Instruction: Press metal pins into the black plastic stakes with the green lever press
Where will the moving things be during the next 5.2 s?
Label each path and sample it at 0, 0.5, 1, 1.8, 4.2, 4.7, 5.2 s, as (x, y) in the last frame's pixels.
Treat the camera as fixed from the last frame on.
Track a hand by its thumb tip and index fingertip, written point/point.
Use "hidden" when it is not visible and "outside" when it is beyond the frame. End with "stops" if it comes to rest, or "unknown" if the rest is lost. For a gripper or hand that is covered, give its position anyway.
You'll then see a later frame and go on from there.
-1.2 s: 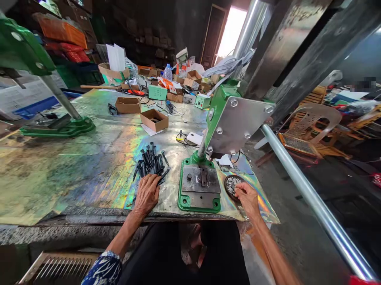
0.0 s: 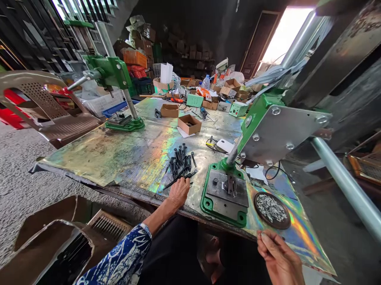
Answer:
silver press lever with red grip: (351, 188) (351, 188) (351, 188) (351, 188) hidden hidden (286, 191)
black plastic stake: (180, 180) (198, 194) (206, 207) (207, 205) (228, 175) (235, 175) (240, 175)
left hand: (184, 186)/(187, 185) (201, 190)/(200, 193) (208, 198)/(212, 210) (209, 200)/(205, 203) (229, 179)/(230, 181) (232, 181)/(234, 181) (233, 183)/(237, 179)
right hand: (262, 235)/(261, 233) (234, 219)/(231, 220) (225, 216)/(222, 221) (225, 213)/(225, 216) unknown

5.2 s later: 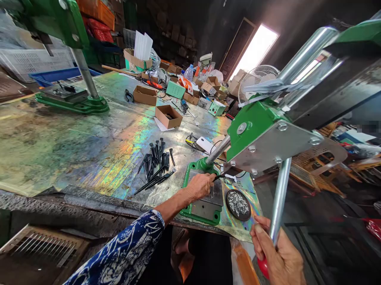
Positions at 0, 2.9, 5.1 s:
silver press lever with red grip: (279, 207) (329, 236) (339, 225)
black plastic stake: (218, 177) (180, 184) (180, 184)
left hand: (212, 185)/(215, 180) (164, 179)/(163, 177) (185, 192)/(180, 191)
right hand: (257, 224)/(256, 219) (319, 272)/(290, 254) unknown

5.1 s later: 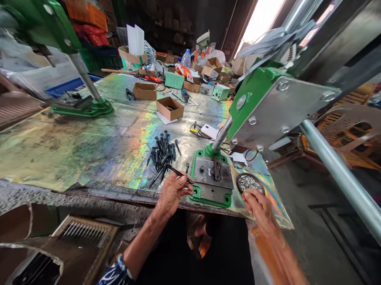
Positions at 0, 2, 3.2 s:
black plastic stake: (180, 174) (207, 159) (214, 159)
left hand: (189, 177)/(185, 177) (212, 164)/(211, 166) (214, 165)/(217, 165)

